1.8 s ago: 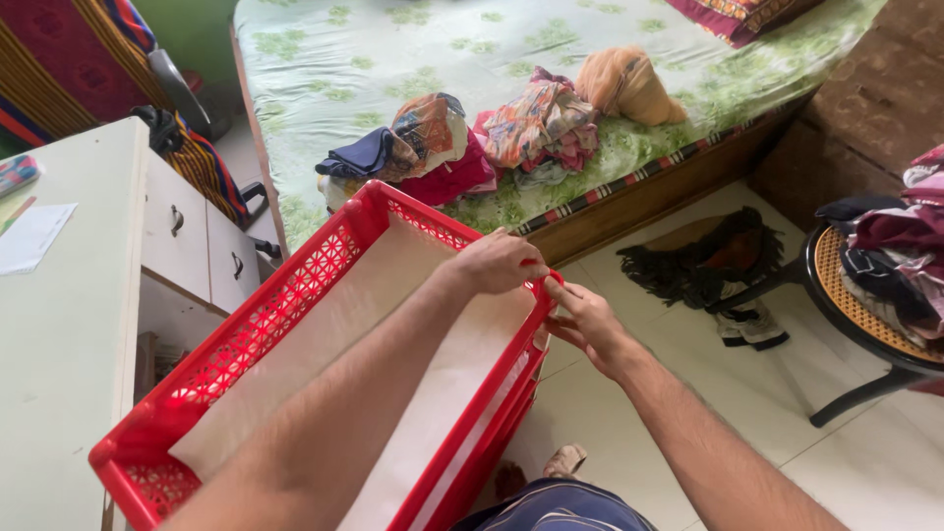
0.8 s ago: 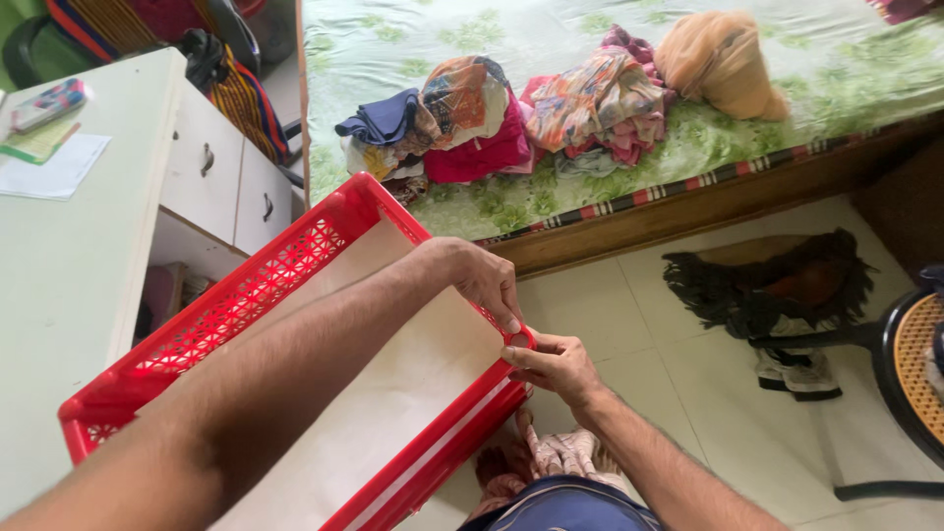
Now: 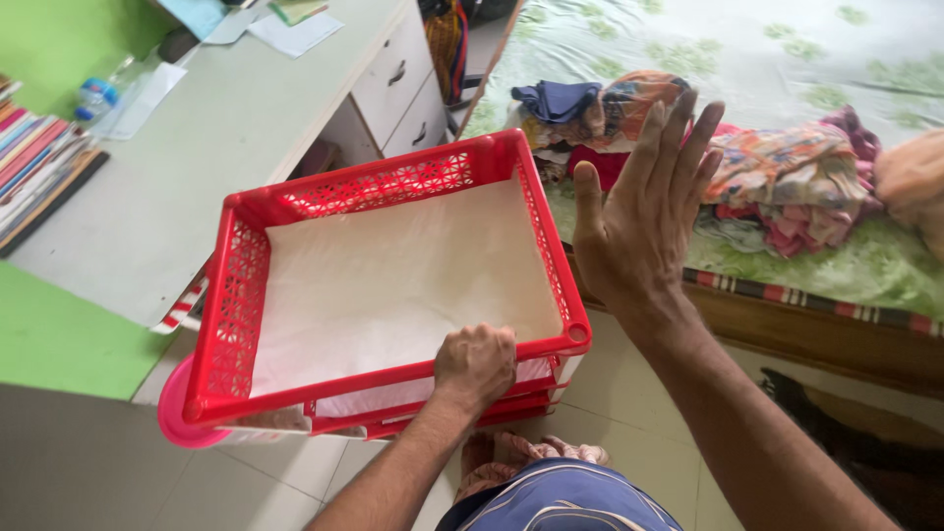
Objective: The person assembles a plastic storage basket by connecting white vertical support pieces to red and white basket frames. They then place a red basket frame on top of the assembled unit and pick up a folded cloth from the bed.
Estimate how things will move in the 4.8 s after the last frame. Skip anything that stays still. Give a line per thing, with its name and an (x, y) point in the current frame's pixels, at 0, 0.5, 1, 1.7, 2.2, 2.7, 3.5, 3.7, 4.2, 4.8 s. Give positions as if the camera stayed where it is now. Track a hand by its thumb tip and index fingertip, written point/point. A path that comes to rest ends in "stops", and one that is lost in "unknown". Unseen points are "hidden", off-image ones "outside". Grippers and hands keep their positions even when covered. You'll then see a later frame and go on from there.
red and white plastic basket rack: (395, 302) (389, 301) (395, 301) (384, 293) (385, 285) (414, 274) (411, 260) (412, 246) (419, 243) (394, 258)
left hand: (498, 332)/(499, 354) (498, 347)/(504, 361) (496, 340)/(500, 369) (553, 371)/(505, 360) (496, 218)/(475, 160) (505, 173)/(503, 162) (497, 161)/(503, 156) (544, 147)/(539, 138) (574, 214)/(552, 223) (574, 209)/(568, 175)
right hand: (586, 178)/(664, 119) (540, 267)/(573, 218) (580, 159)/(633, 98) (528, 257)/(554, 211) (540, 175)/(561, 200) (556, 157)/(590, 162) (528, 204)/(543, 218) (544, 216)/(535, 255) (548, 252)/(537, 262) (602, 235)/(581, 253)

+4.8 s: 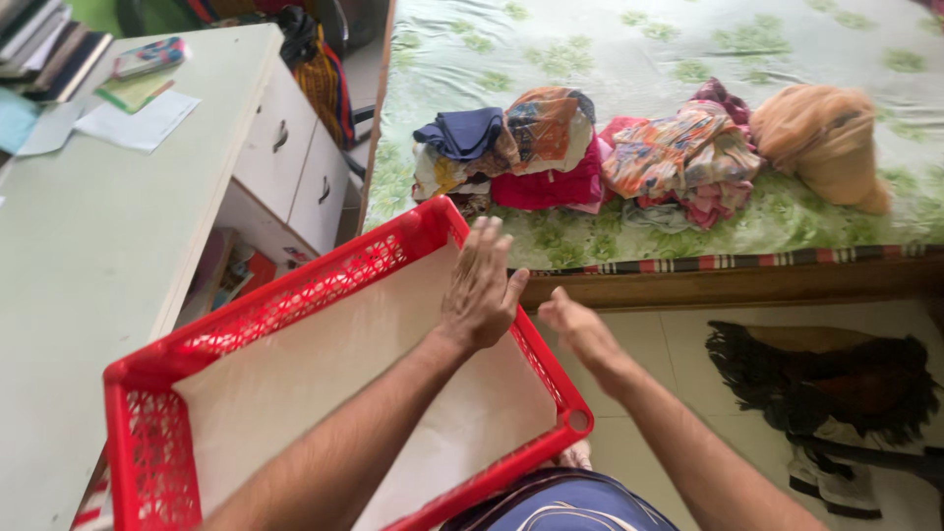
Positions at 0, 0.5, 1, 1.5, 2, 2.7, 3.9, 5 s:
red and white plastic basket rack: (347, 391) (362, 411) (353, 447) (352, 431) (348, 399) (318, 389) (273, 355) (246, 364)
left hand: (523, 272)/(504, 237) (455, 413)/(410, 397) (449, 475)/(430, 522) (386, 499)/(373, 505) outside outside outside outside
right hand: (556, 286)/(537, 302) (511, 318)/(537, 235) (500, 382)/(527, 296) (521, 396)/(539, 358) (527, 393)/(533, 392) (472, 272)/(474, 249) (370, 205)/(353, 188) (366, 261)/(348, 253)

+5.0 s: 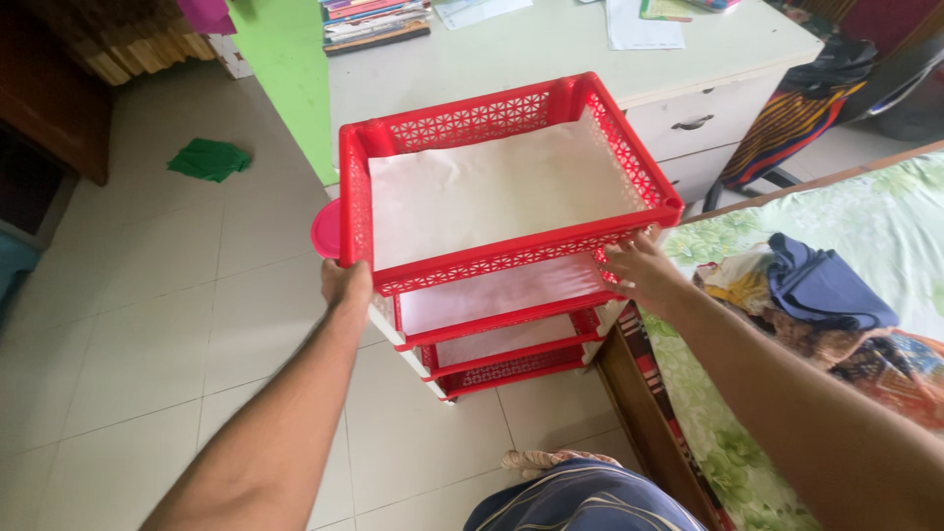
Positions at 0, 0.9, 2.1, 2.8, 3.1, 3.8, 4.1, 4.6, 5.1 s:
red and white plastic basket rack: (499, 214) (451, 226) stops
orange and blue patterned cloth bundle: (892, 376) (892, 376) (930, 377) (940, 376) outside outside outside outside outside
left hand: (362, 267)/(346, 257) (664, 393)/(643, 399) (849, 355)/(825, 382) (881, 359)/(873, 390) (891, 379)/(879, 406) outside outside outside outside
right hand: (617, 250)/(618, 234) (850, 460)/(823, 462) outside (940, 405)/(931, 402) outside/(928, 418) outside outside outside outside

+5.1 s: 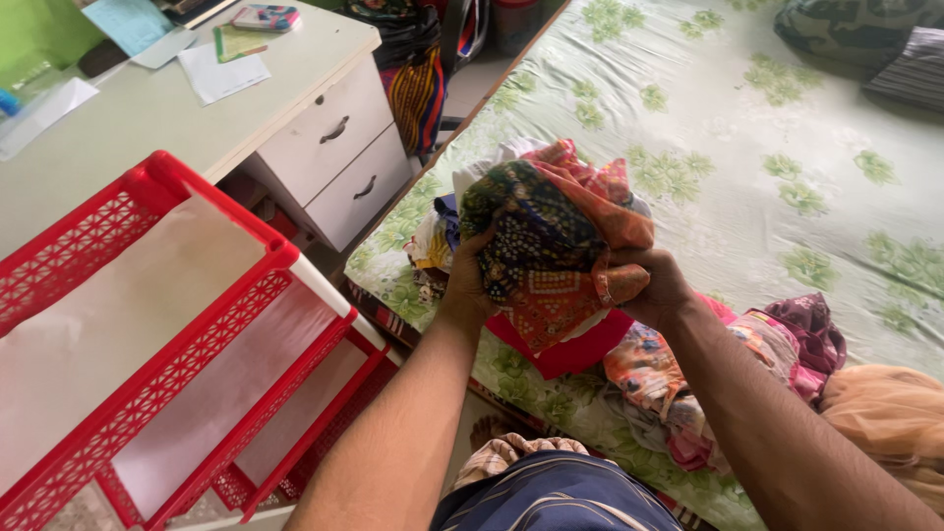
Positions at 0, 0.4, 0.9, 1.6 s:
orange and blue patterned cloth bundle: (553, 243) (469, 306) (220, 295) outside
left hand: (494, 225)/(515, 221) (401, 262)/(430, 242) (92, 330)/(133, 288) outside
right hand: (620, 246)/(589, 227) (505, 264)/(453, 267) (304, 363)/(273, 420) (10, 285)/(12, 291)

